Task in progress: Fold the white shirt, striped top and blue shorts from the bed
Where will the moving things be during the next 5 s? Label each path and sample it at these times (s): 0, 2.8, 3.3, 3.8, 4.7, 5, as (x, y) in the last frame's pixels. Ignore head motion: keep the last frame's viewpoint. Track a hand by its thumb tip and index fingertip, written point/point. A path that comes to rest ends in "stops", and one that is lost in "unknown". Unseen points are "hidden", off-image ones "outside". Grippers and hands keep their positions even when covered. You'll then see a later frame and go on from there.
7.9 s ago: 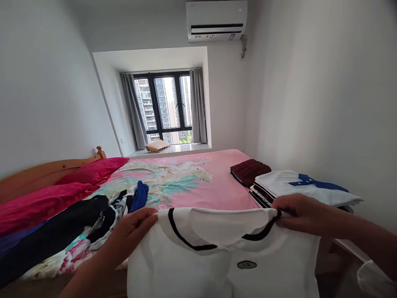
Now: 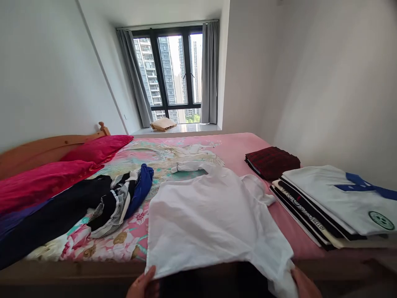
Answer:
white shirt with black-trimmed collar: (208, 222) (211, 207) (223, 200) (235, 193) (248, 186) (240, 191)

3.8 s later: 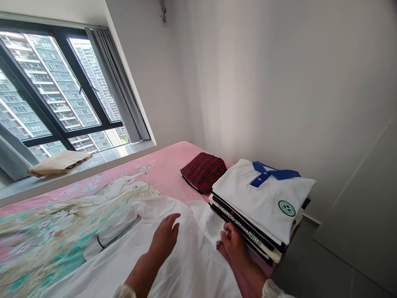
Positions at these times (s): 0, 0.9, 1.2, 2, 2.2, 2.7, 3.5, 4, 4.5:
white shirt with black-trimmed collar: (167, 269) (178, 252) (173, 260) (174, 270) (167, 272) (157, 278) (155, 272) (150, 277) (144, 289)
left hand: (176, 224)/(181, 216) (169, 216)/(176, 212) (199, 230)/(206, 229) (186, 238)/(191, 240) (175, 241)/(181, 246) (167, 246)/(171, 251) (183, 246)/(184, 243) (190, 248)/(189, 238) (211, 249)/(219, 238)
right hand: (222, 231)/(223, 233) (229, 238)/(223, 233) (221, 232)/(215, 225) (224, 239)/(213, 231) (209, 237)/(207, 239) (206, 243)/(194, 235) (207, 239)/(203, 237) (223, 247)/(223, 241) (235, 282)/outside

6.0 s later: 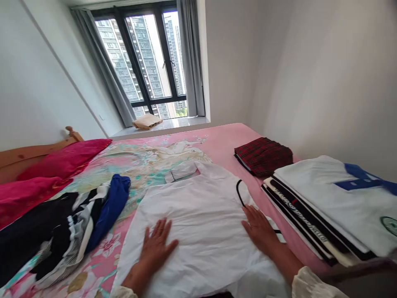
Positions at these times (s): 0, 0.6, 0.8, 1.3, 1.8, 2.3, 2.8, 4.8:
white shirt with black-trimmed collar: (198, 232) (188, 219) (184, 216) (183, 210) (186, 211) (188, 217) (186, 223) (187, 230)
left hand: (175, 240)/(172, 222) (171, 226)/(173, 211) (146, 201)/(148, 196) (153, 188)/(154, 188) (163, 196)/(163, 189) (166, 193)/(165, 187) (142, 240)/(142, 224) (254, 257)/(255, 237)
right hand: (243, 221)/(242, 208) (217, 215)/(216, 203) (213, 190)/(212, 192) (202, 175)/(201, 172) (204, 193)/(205, 186) (207, 193)/(211, 185) (229, 224)/(228, 212) outside

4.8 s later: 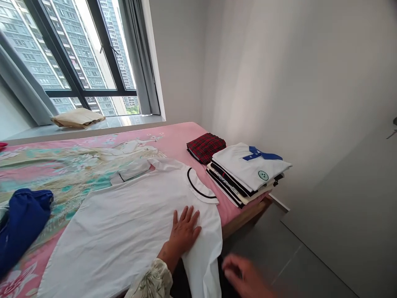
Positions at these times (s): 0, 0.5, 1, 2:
white shirt with black-trimmed collar: (136, 228) (136, 228) (136, 228) (150, 227)
right hand: (225, 272)/(223, 276) (220, 211)/(209, 206) (217, 209)/(209, 207) (223, 239)/(211, 230)

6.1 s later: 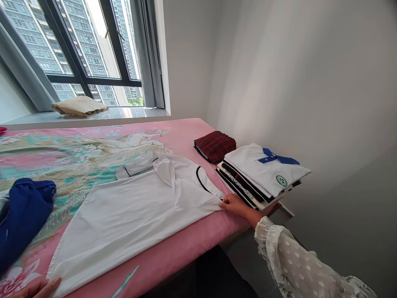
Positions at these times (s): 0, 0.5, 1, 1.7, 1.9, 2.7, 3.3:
white shirt with black-trimmed collar: (143, 211) (143, 211) (152, 215) (149, 209) (145, 211) (148, 205) (153, 202)
right hand: (220, 205)/(225, 207) (220, 206)/(218, 201) (221, 206)/(223, 207) (221, 199)/(221, 200) stops

